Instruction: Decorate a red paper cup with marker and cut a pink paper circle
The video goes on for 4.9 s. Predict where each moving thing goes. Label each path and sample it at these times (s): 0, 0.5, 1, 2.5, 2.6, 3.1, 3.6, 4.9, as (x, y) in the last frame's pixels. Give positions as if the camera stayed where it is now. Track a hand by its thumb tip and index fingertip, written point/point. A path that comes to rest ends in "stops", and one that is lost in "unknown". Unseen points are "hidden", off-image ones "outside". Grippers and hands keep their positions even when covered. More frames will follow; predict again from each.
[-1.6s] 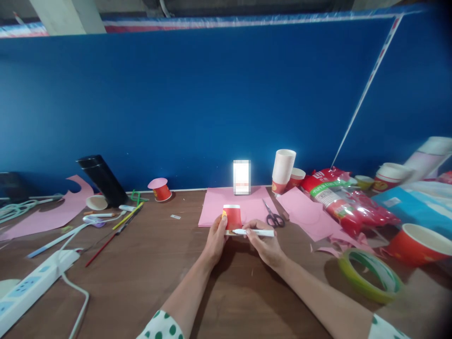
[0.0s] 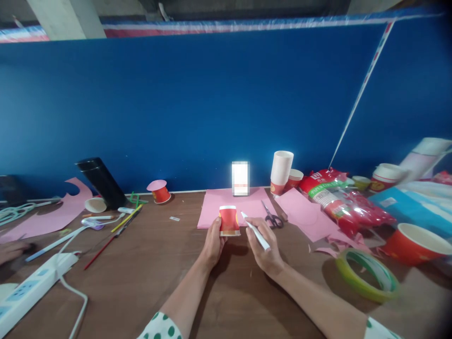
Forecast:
white marker pen: (256, 233) (256, 235) (253, 236) (264, 221) (262, 220) (256, 223) (253, 224) (252, 226)
right hand: (250, 229)/(246, 223) (248, 231)/(241, 227) (247, 232)/(239, 225) (257, 217)/(254, 219) (256, 217)/(253, 219) (250, 221)/(249, 222) (248, 223)/(246, 223) (246, 224)/(246, 226)

